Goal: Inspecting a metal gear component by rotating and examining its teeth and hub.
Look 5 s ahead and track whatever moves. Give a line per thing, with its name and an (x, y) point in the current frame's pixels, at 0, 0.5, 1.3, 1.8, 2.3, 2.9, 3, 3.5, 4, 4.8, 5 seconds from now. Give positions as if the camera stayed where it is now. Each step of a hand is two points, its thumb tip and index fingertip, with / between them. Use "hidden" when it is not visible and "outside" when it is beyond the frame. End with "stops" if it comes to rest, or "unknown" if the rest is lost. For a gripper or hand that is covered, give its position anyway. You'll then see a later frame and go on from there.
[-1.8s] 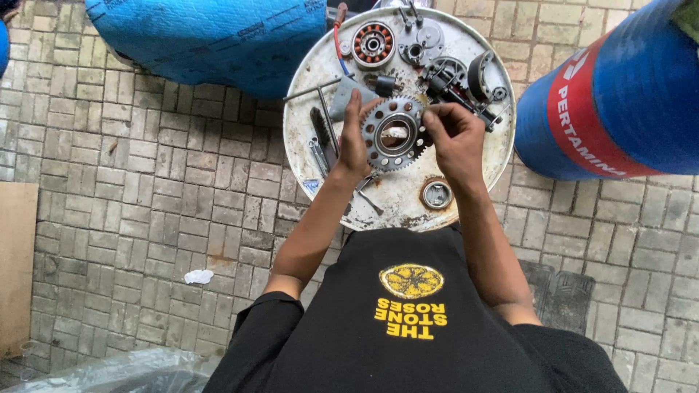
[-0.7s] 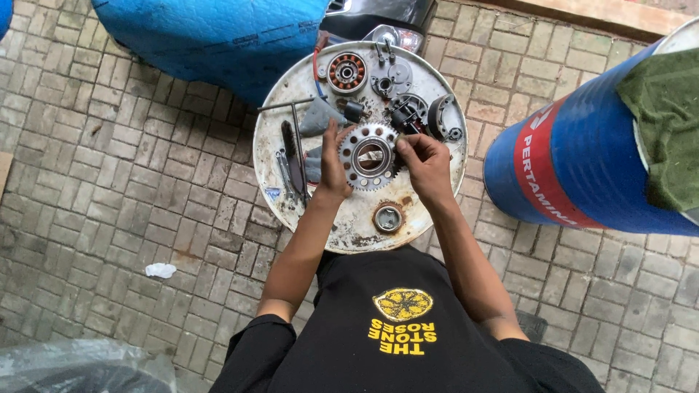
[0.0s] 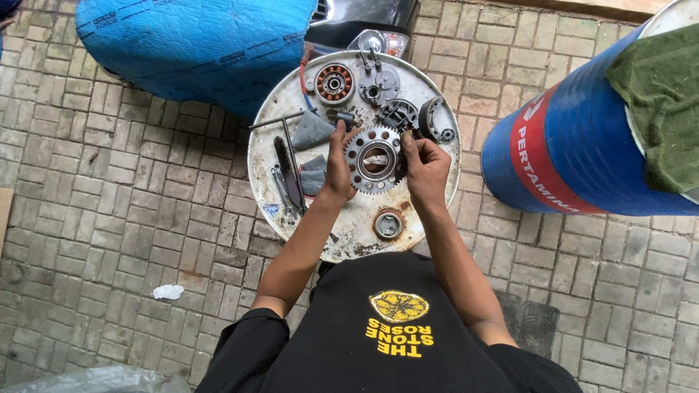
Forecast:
small dark sandpaper scrap: (407, 132) (404, 141) (401, 141) (428, 146) (412, 144) (413, 148) (416, 140) (410, 130) (401, 129) (412, 138) (401, 144)
left hand: (325, 128)/(353, 133) (326, 125)/(347, 123) (331, 129)/(371, 136) (318, 123)/(333, 115) (320, 126)/(347, 123) (321, 130)/(352, 129) (329, 130)/(363, 131) (325, 121)/(356, 122) (325, 126)/(340, 118) (316, 121)/(343, 124) (311, 116)/(347, 120)
right hand: (406, 137)/(402, 152) (401, 139)/(401, 142) (396, 141)/(396, 160) (428, 148)/(429, 156) (411, 146)/(411, 153) (409, 146)/(410, 160) (417, 142)/(414, 164) (410, 132)/(408, 157) (397, 134)/(401, 156) (407, 143)/(410, 147) (394, 149)/(408, 158)

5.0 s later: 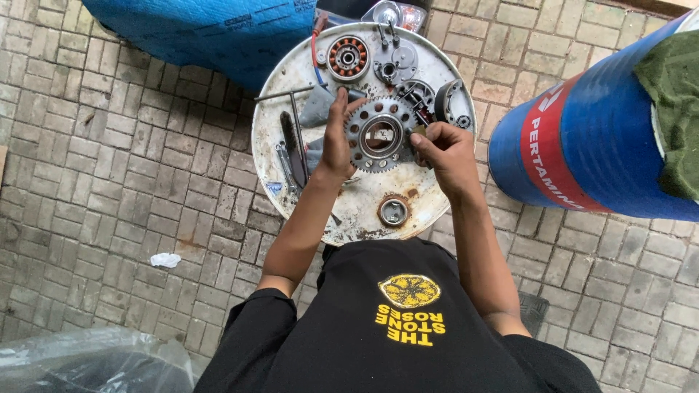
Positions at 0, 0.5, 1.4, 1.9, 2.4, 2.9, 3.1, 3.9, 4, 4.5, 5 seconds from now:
silver toothed gear with holes: (379, 134) (382, 143) (393, 131) (378, 126) (373, 122) (377, 126) (377, 127) (371, 129) (371, 129) (367, 140) (369, 141)
small dark sandpaper scrap: (418, 131) (419, 124) (435, 109) (438, 113) (412, 127) (412, 135) hidden hidden hidden hidden hidden
left hand: (324, 93)/(361, 100) (329, 98)/(363, 104) (382, 158)/(380, 121) (347, 133)/(371, 95) (345, 126)/(369, 73) (347, 114)/(377, 94) (355, 112)/(391, 87) (354, 107)/(388, 94) (355, 107)/(388, 94) (355, 116)/(375, 113) (356, 119)/(373, 119)
right hand: (411, 136)/(424, 147) (415, 123)/(419, 137) (434, 107)/(428, 124) (436, 117)/(447, 122) (408, 130)/(418, 142) (411, 137)/(420, 137) (399, 141)/(415, 123) (383, 139)/(394, 137) (384, 141)/(392, 137) (380, 147)/(390, 148) (383, 149)/(390, 151)

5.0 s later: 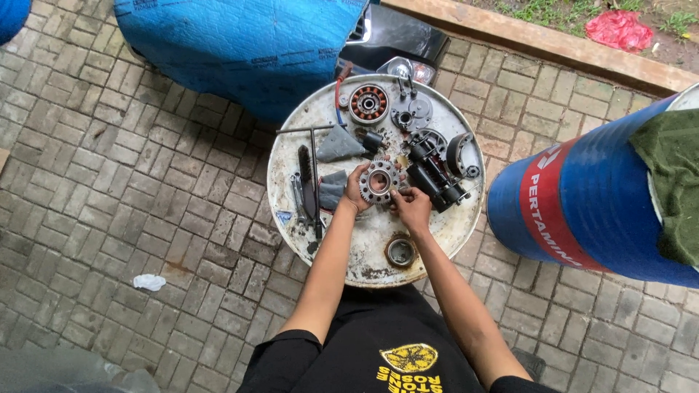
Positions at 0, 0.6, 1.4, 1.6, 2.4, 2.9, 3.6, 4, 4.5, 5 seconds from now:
silver toothed gear with holes: (379, 182) (378, 182) (352, 144) (343, 140) (337, 154) (355, 166) (361, 169) (359, 164) (354, 161) (362, 166)
small dark sandpaper scrap: hidden hidden (388, 159) (376, 157) (354, 178) (372, 191) (377, 197) (392, 185) (377, 183) (392, 178)
left hand: (368, 161)/(384, 162) (370, 156)/(387, 161) (333, 120)/(367, 107) (321, 116)/(350, 99) (308, 142)/(337, 125) (329, 150)/(360, 142) (337, 152)/(365, 128) (332, 148)/(363, 137) (327, 149)/(352, 131) (338, 151)/(364, 140)
right hand: (392, 191)/(398, 193) (390, 190)/(396, 191) (386, 162)/(387, 166) (375, 162)/(378, 161) (353, 178)/(357, 190) (371, 190)/(379, 207) (374, 196)/(384, 216) (391, 183)/(395, 202) (375, 183)/(378, 180) (392, 178)/(382, 191)

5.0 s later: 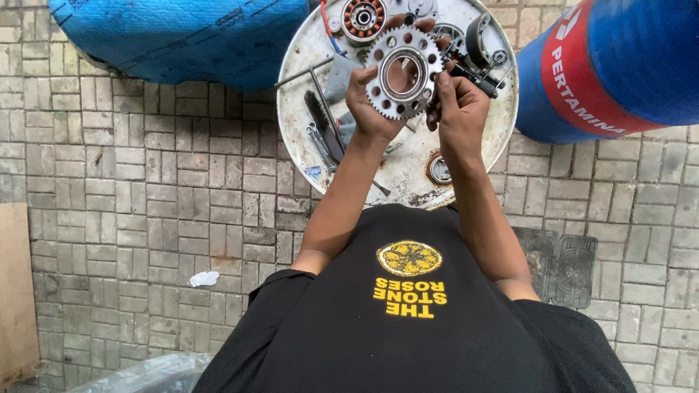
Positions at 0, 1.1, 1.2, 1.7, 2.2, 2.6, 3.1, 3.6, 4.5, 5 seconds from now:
silver toothed gear with holes: (402, 73) (399, 73) (399, 73) (406, 75) (396, 74) (398, 77) (443, 85) (487, 84) (573, 41) (573, 17)
small dark sandpaper scrap: (441, 74) (428, 88) (429, 90) (443, 78) (430, 88) (426, 94) (467, 109) (495, 120) (589, 65) (582, 58)
left hand: (371, 64)/(397, 40) (366, 56)/(397, 36) (367, 56)/(398, 38) (371, 58)/(402, 42) (359, 55)/(390, 38) (369, 57)/(400, 26) (409, 64)/(441, 52) (449, 65)/(502, 40) (534, 39)/outside (535, 16)/outside
right hand: (442, 74)/(432, 94) (425, 88)/(433, 103) (426, 88)/(433, 104) (443, 79)/(442, 107) (428, 88)/(432, 107) (423, 93)/(429, 106) (464, 108)/(473, 122) (495, 118)/(495, 145) (588, 64)/(594, 91) (581, 55)/(585, 84)

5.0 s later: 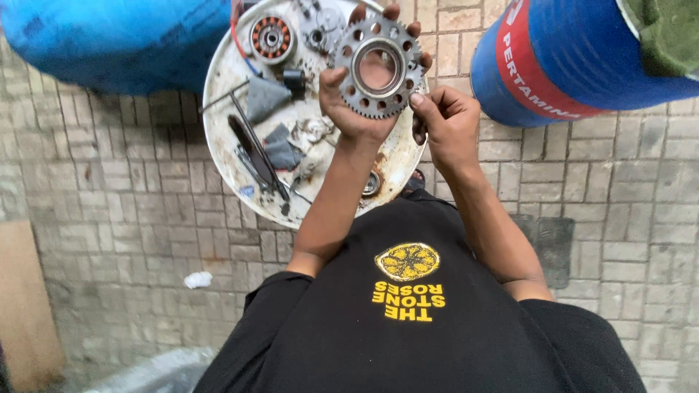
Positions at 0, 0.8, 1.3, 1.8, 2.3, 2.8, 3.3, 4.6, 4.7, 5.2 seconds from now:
silver toothed gear with holes: (378, 68) (371, 64) (359, 62) (354, 72) (381, 109) (388, 116) stops
small dark sandpaper scrap: (415, 95) (416, 76) (392, 89) (393, 82) (408, 58) (408, 66) (409, 64) (410, 69) (410, 66) (407, 73)
left hand: (343, 69)/(363, 12) (337, 67)/(359, 9) (319, 67)/(340, 29) (322, 86)/(343, 52) (358, 70)/(392, 74) (370, 85)/(404, 81) (367, 85)/(416, 57) (371, 90)/(416, 64) (372, 86)/(412, 69) (368, 89)/(413, 58)
right hand: (412, 94)/(425, 118) (413, 75)/(425, 101) (389, 89)/(402, 112) (389, 83)/(396, 96) (407, 58)/(405, 70) (406, 65)/(409, 74) (406, 63)/(407, 79) (405, 69)/(414, 91) (405, 63)/(410, 88) (403, 72)/(409, 89)

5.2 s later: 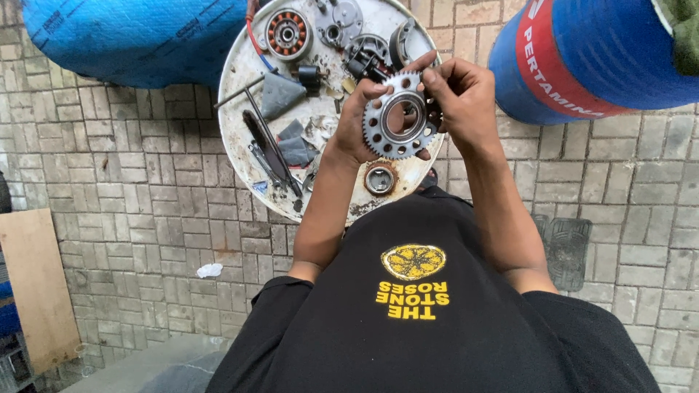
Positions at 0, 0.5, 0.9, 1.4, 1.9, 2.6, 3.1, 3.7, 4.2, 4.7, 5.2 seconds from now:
silver toothed gear with holes: (402, 117) (405, 119) (408, 122) (404, 121) (409, 121) (411, 116) (400, 116) (394, 100) (392, 104) (389, 110) (383, 112)
small dark sandpaper scrap: (427, 72) (423, 71) (421, 78) (428, 83) (431, 73) (439, 63) (428, 62) (464, 48) (427, 65) (424, 66) (422, 76)
left hand: (386, 88)/(433, 57) (390, 90)/(434, 60) (394, 96)/(440, 67) (392, 96)/(435, 68) (393, 93)/(434, 68) (398, 81)/(447, 74) (389, 74)/(421, 94) (368, 78)/(426, 30) (364, 80)/(423, 33) (364, 83)/(425, 40) (355, 80)/(422, 39)
right hand: (423, 71)/(429, 89) (419, 69)/(434, 92) (420, 78)/(438, 94) (410, 83)/(422, 93) (417, 67)/(431, 89) (433, 56)/(442, 86) (427, 61)/(437, 78) (446, 44)/(458, 51) (424, 66)/(435, 64) (422, 70)/(426, 80) (417, 77)/(421, 83)

